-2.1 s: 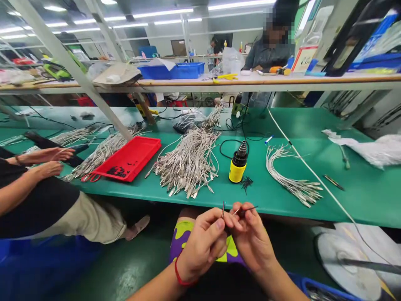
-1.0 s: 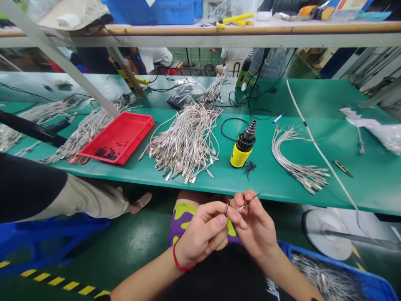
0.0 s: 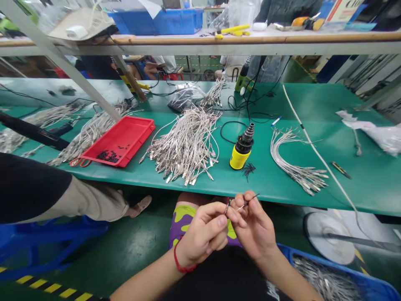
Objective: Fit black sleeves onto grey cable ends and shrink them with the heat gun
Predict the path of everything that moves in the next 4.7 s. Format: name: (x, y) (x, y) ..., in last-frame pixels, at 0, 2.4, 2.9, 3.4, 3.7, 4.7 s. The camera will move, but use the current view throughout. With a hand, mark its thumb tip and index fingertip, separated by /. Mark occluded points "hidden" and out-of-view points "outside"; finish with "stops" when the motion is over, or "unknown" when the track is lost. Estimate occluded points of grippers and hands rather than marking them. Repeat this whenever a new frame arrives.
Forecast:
grey cable with black sleeve: (240, 208) hidden hidden (238, 179) (233, 183) (240, 283)

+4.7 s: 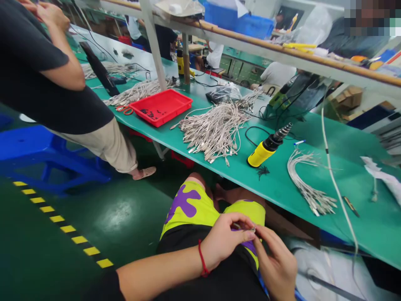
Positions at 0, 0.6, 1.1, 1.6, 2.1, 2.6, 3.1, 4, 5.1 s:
grey cable with black sleeve: (252, 232) (266, 202) (270, 189) (275, 174) (281, 159) (275, 155) (282, 159) (277, 156) (280, 155)
left hand: (261, 238)/(256, 229) (243, 254)/(248, 227) unknown
right hand: (254, 238)/(253, 228) (264, 210)/(261, 206) unknown

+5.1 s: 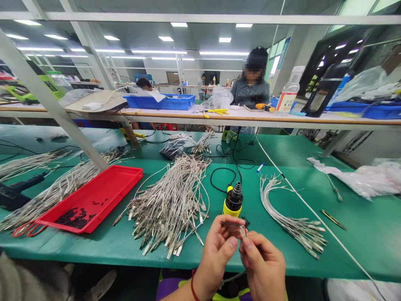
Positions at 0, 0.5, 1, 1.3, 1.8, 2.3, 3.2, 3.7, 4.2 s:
grey cable with black sleeve: (233, 278) (241, 253) (220, 267) (226, 289) (225, 286) (226, 286) (231, 270) (228, 241) (227, 230)
left hand: (237, 242)/(238, 226) (224, 254)/(227, 262) (204, 235)/(202, 219) (228, 237)/(225, 218) (226, 231)/(222, 217) (228, 230)/(226, 225) (216, 232)/(220, 231) (211, 279)/(210, 290) (203, 256)/(204, 253)
right hand: (244, 241)/(244, 250) (255, 219)/(254, 224) (241, 235)/(243, 245) (241, 239)/(243, 251) (235, 240)/(237, 252) (233, 240)/(234, 252) (246, 224)/(246, 231) (247, 187)/(247, 194) (245, 187)/(246, 196)

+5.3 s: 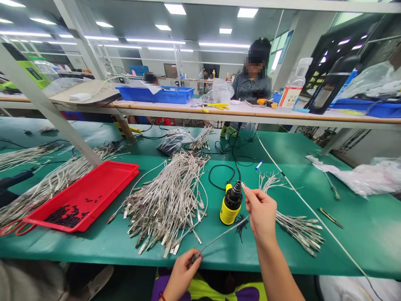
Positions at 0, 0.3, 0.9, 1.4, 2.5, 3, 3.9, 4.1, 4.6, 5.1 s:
grey cable with black sleeve: (224, 233) (224, 234) (225, 234) (226, 234) (229, 235) (230, 235) (241, 244) (240, 241) (237, 235) (233, 233)
left hand: (202, 259)/(202, 263) (202, 258)/(202, 263) (202, 259)/(202, 263) (203, 259)/(202, 264) (203, 259)/(201, 266) (203, 259)/(200, 266) (211, 264)/(213, 257) (217, 257)/(221, 251) (219, 251)/(224, 243) (217, 250)/(222, 243)
right hand: (246, 189)/(246, 197) (246, 188)/(246, 196) (247, 189)/(246, 196) (249, 189)/(249, 196) (253, 191)/(254, 198) (257, 192)/(256, 198) (268, 208)/(270, 206) (261, 219)/(257, 217) (247, 216)/(241, 212) (238, 213)/(233, 207)

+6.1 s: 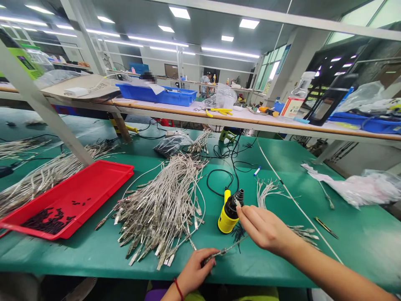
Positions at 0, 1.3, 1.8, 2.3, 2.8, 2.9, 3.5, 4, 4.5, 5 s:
grey cable with black sleeve: (236, 243) (238, 241) (238, 240) (247, 247) outside outside outside outside outside outside
left hand: (216, 260)/(220, 253) (217, 259)/(220, 253) (216, 259)/(220, 253) (214, 260)/(218, 257) (218, 282)/(230, 275) (228, 280)/(235, 271) (255, 270)/(254, 262) (251, 266)/(249, 258) (248, 265)/(243, 248) (240, 267)/(239, 263)
right hand: (244, 218)/(237, 213) (248, 209)/(241, 203) (248, 208)/(241, 202) (271, 215)/(271, 208) (288, 261)/(294, 268) (281, 268)/(287, 277) (257, 272)/(257, 272) (251, 266)/(247, 263) (259, 264)/(260, 263) (264, 273)/(266, 279)

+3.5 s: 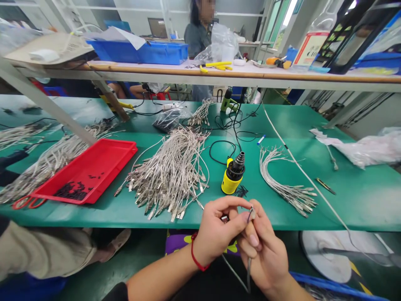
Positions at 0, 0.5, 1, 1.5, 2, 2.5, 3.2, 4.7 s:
grey cable with black sleeve: (243, 286) (242, 282) (239, 275) (237, 276) (240, 283) (239, 292) (248, 245) (244, 222)
left hand: (251, 214)/(251, 209) (249, 211)/(247, 206) (245, 210)/(242, 199) (238, 212)/(237, 209) (235, 215)/(234, 210) (236, 218)/(235, 218) (216, 204)/(217, 209) (216, 211)/(217, 219)
right hand: (254, 215)/(254, 216) (248, 212)/(245, 211) (257, 211)/(257, 210) (261, 216)/(263, 221) (265, 221)/(269, 227) (264, 225)/(267, 229) (278, 162)/(279, 166) (252, 179)/(242, 172)

